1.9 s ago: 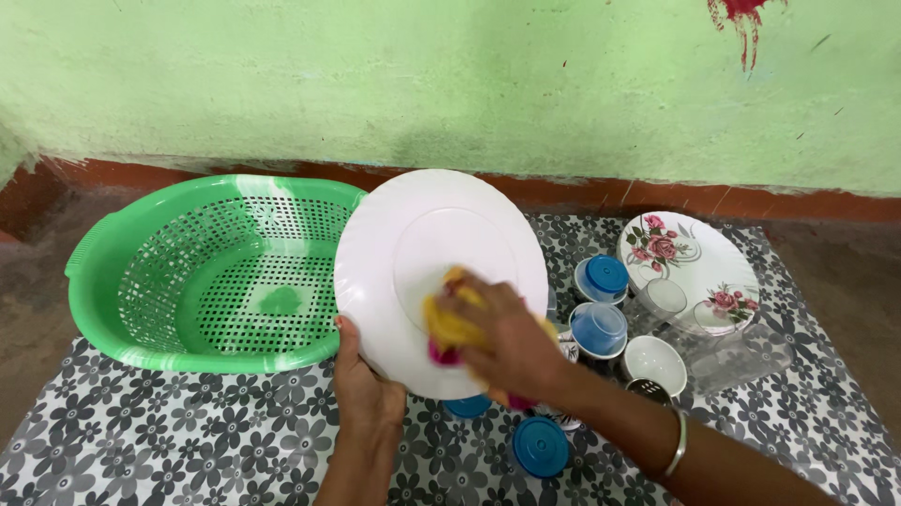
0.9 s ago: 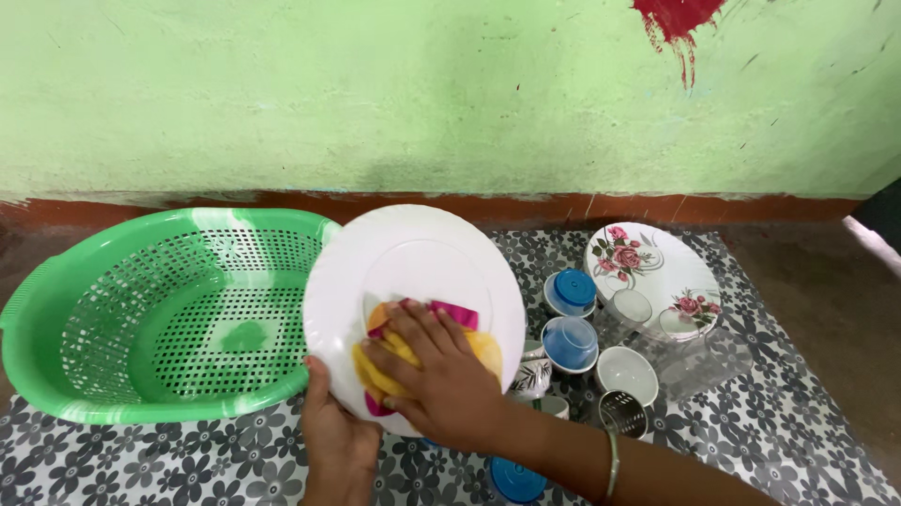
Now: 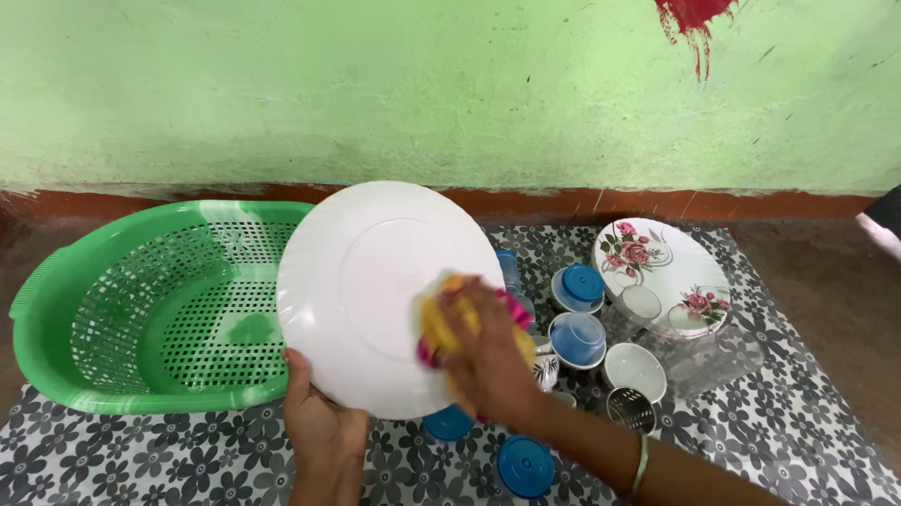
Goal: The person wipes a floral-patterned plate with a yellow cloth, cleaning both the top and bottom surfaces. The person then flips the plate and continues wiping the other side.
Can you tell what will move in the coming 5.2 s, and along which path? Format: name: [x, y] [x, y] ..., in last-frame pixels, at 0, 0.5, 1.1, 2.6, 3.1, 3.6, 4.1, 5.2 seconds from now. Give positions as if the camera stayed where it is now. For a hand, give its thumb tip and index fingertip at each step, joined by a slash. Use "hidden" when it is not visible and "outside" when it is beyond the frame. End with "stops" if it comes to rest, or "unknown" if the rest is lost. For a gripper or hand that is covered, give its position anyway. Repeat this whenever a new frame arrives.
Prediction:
white plate with pink rose pattern: [391, 299] [429, 316] [415, 307] [449, 320] [440, 312] [444, 295] [446, 391] [442, 370]
yellow and pink cloth: [465, 326] [403, 278] [486, 308] [419, 331] [506, 266] [568, 273] [629, 376] [456, 408]
left hand: [286, 350]/[317, 322] [324, 354]/[354, 330] [309, 349]/[337, 322] [344, 354]/[375, 331] [333, 349]/[363, 326] [321, 345]/[351, 321] [334, 345]/[399, 339] [347, 372]/[367, 351]
right hand: [447, 357]/[443, 297] [386, 307]/[360, 252] [462, 330]/[462, 273] [396, 371]/[372, 321] [492, 259]/[503, 215] [552, 263]/[562, 222] [634, 403]/[610, 387] [443, 442]/[402, 389]

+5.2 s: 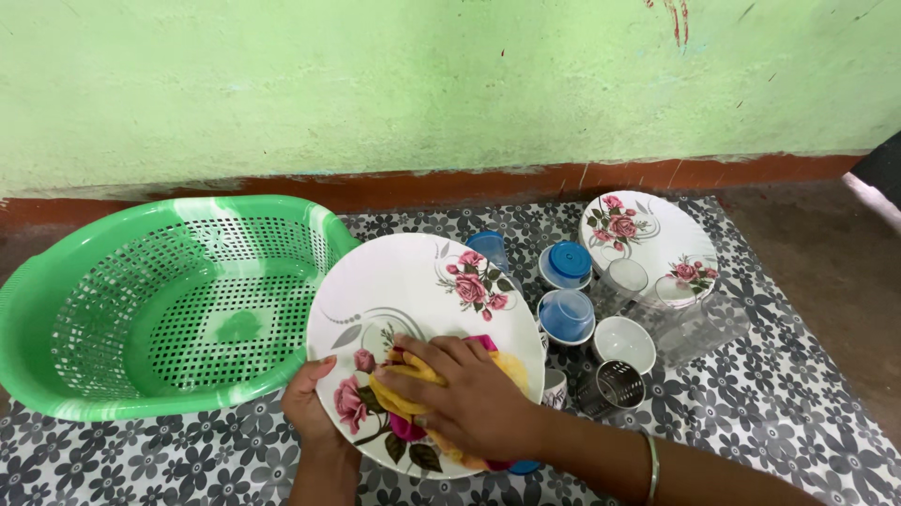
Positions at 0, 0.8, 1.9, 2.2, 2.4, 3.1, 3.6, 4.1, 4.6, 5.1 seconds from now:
white plate with pink rose pattern: [425, 354] [376, 330] [378, 331] [392, 332] [402, 334] [392, 336] [416, 340] [404, 339] [400, 336] [390, 323]
yellow and pink cloth: [436, 391] [444, 291] [438, 313] [371, 376] [353, 345] [448, 307] [377, 344] [463, 290] [378, 386] [393, 277]
left hand: [328, 362]/[348, 340] [278, 365]/[288, 327] [281, 363]/[297, 335] [283, 362]/[312, 326] [285, 356]/[310, 320] [295, 362]/[310, 324] [310, 364]/[333, 332] [300, 364]/[317, 330] [293, 361]/[324, 333] [294, 354]/[308, 314]
right hand: [426, 425]/[381, 375] [421, 298]/[397, 270] [410, 325]/[393, 281] [346, 409]/[306, 364] [331, 370]/[291, 332] [416, 319]/[403, 276] [355, 390]/[317, 350] [438, 301]/[416, 268] [351, 423]/[312, 380] [366, 293]/[341, 252]

